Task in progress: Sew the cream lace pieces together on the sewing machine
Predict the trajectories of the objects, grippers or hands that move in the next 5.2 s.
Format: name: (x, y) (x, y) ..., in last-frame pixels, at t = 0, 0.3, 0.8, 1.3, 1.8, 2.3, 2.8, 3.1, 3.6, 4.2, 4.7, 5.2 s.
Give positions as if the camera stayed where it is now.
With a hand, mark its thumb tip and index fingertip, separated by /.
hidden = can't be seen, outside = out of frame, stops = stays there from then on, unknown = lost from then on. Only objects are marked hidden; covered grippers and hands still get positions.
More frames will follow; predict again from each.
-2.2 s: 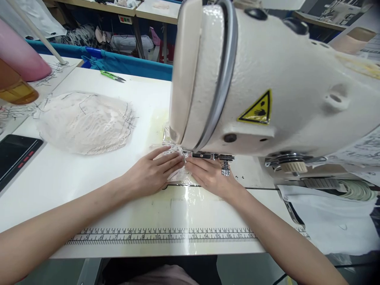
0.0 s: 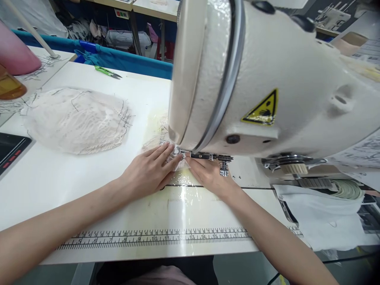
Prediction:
cream lace piece: (161, 144) (161, 146) (162, 146) (162, 152) (162, 152) (167, 160) (169, 161) (170, 163) (173, 162) (162, 144) (159, 138) (156, 136)
left hand: (176, 170)/(180, 157) (171, 169)/(177, 166) (167, 168)/(173, 163) (169, 173)/(162, 179) (171, 183)/(182, 160) (164, 178)/(181, 161) (169, 178)/(181, 159) (171, 179)/(182, 159) (172, 182)/(185, 160) (172, 176)/(179, 171) (172, 168)/(176, 162) (173, 168)/(179, 158)
right hand: (192, 163)/(186, 157) (192, 165)/(183, 162) (187, 168)/(180, 167) (174, 182)/(175, 184) (179, 180)/(175, 185) (175, 182)/(172, 185) (181, 179)/(177, 182) (187, 177)/(180, 180) (195, 168)/(190, 172) (188, 173)/(180, 173) (187, 169)/(177, 169) (187, 164)/(182, 164)

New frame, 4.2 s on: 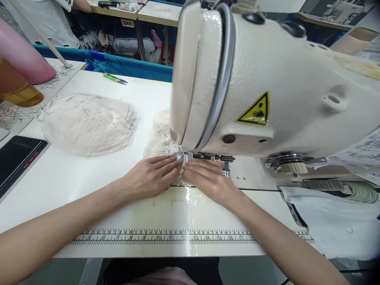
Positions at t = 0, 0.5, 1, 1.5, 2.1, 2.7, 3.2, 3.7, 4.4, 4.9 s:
cream lace piece: (165, 146) (162, 139) (160, 137) (160, 135) (162, 133) (160, 132) (159, 130) (159, 137) stops
cream lace piece: (89, 124) (89, 124) (89, 124) (89, 124) (89, 124) (89, 124) (89, 124) (92, 123) (135, 163) (169, 193)
left hand: (176, 176)/(182, 171) (175, 169)/(179, 163) (176, 169)/(182, 159) (176, 170)/(184, 159) (176, 167)/(180, 158) (177, 167)/(180, 158) (177, 167)/(180, 156) (110, 128)/(109, 133) unknown
right hand: (191, 173)/(183, 174) (190, 170)/(180, 170) (190, 165)/(185, 165) (193, 159)/(187, 159) (189, 168)/(186, 160) (186, 170)/(183, 157) (191, 165)/(189, 158) (198, 165)/(194, 160) (197, 163)/(194, 158) (203, 158)/(198, 156)

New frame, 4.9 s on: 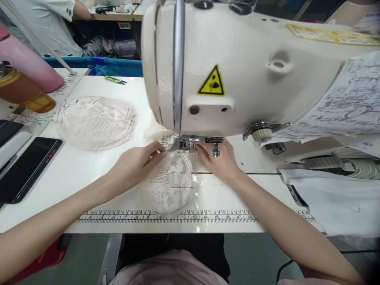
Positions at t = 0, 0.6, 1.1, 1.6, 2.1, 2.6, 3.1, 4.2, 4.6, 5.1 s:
cream lace piece: (168, 178) (172, 171) (171, 170) (169, 168) (166, 160) (171, 157) (169, 156) (168, 153) (164, 150) (165, 149)
left hand: (164, 153)/(161, 155) (184, 168)/(186, 151) (183, 166)/(185, 151) (183, 165)/(186, 150) (162, 198)/(168, 195) (175, 172)/(178, 175) (176, 171)/(181, 169) (174, 168)/(180, 164) (166, 163)/(174, 160) (170, 161)/(177, 153)
right hand: (199, 146)/(196, 145) (196, 153)/(185, 150) (196, 153)/(183, 147) (197, 153)/(185, 147) (197, 167)/(188, 170) (189, 173)/(189, 173) (190, 167)/(185, 169) (188, 165)/(183, 165) (184, 164)/(177, 164) (188, 160)/(178, 161)

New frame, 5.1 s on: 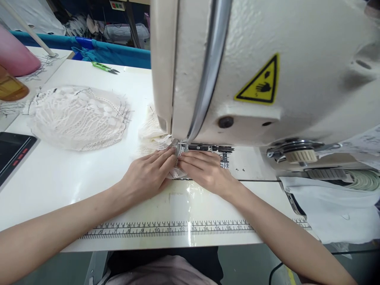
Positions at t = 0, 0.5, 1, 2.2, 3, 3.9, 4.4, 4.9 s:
cream lace piece: (163, 154) (163, 152) (162, 145) (157, 138) (157, 138) (160, 136) (157, 133) (156, 132)
left hand: (168, 167)/(176, 158) (174, 169)/(183, 157) (176, 165)/(183, 154) (170, 166)/(180, 154) (177, 167)/(180, 153) (171, 167)/(180, 156) stops
right hand: (188, 166)/(177, 166) (192, 163)/(183, 161) (191, 158)/(184, 156) (188, 163)/(177, 165) (192, 161)/(182, 161) (193, 159)/(183, 157) (186, 162)/(180, 164) (187, 164)/(178, 166)

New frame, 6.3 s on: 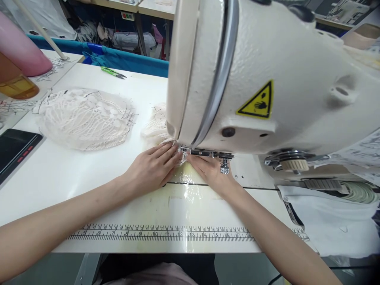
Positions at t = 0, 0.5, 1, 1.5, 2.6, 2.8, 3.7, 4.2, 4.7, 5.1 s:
cream lace piece: (159, 131) (158, 132) (157, 132) (158, 131) (153, 116) stops
cream lace piece: (87, 120) (87, 120) (87, 120) (87, 120) (70, 119) (75, 124) (168, 184) (169, 180) (169, 180) (163, 174)
left hand: (177, 166)/(183, 156) (174, 166)/(183, 157) (177, 165)/(180, 155) (177, 165)/(180, 153) (112, 118)/(115, 110) (119, 134)/(129, 136) (180, 175)/(188, 161) (178, 171)/(186, 158) (178, 168)/(185, 155) (154, 222)/(165, 190)
right hand: (191, 157)/(188, 161) (189, 165)/(185, 159) (183, 171)/(181, 158) (183, 169)/(182, 154) (193, 162)/(191, 157) (193, 161)/(191, 159) (196, 166)/(182, 161) (197, 167)/(182, 161) (195, 167)/(182, 160) (199, 166)/(184, 166)

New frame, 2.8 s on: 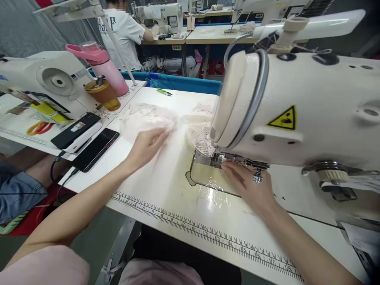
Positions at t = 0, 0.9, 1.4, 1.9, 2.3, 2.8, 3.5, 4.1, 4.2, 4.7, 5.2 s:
cream lace piece: (151, 127) (201, 182) (202, 179) (202, 178) (198, 172) (206, 161) (205, 162) (205, 162) (205, 162) (205, 157) (204, 153)
left hand: (170, 136)/(174, 138) (211, 178)/(220, 167) (210, 174)/(218, 164) (210, 172)/(217, 162) (186, 211)/(198, 187) (197, 163)/(205, 169) (202, 172)/(215, 165) (202, 173)/(215, 164) (203, 173)/(215, 165) (207, 172)/(216, 163) (202, 167)/(213, 167)
right hand: (226, 167)/(223, 166) (228, 173)/(214, 167) (228, 175)/(213, 167) (226, 175)/(214, 166) (231, 174)/(216, 171) (222, 177)/(213, 176) (220, 176)/(211, 176) (222, 174)/(211, 174) (223, 174)/(213, 174) (224, 172)/(216, 170) (218, 173)/(210, 171)

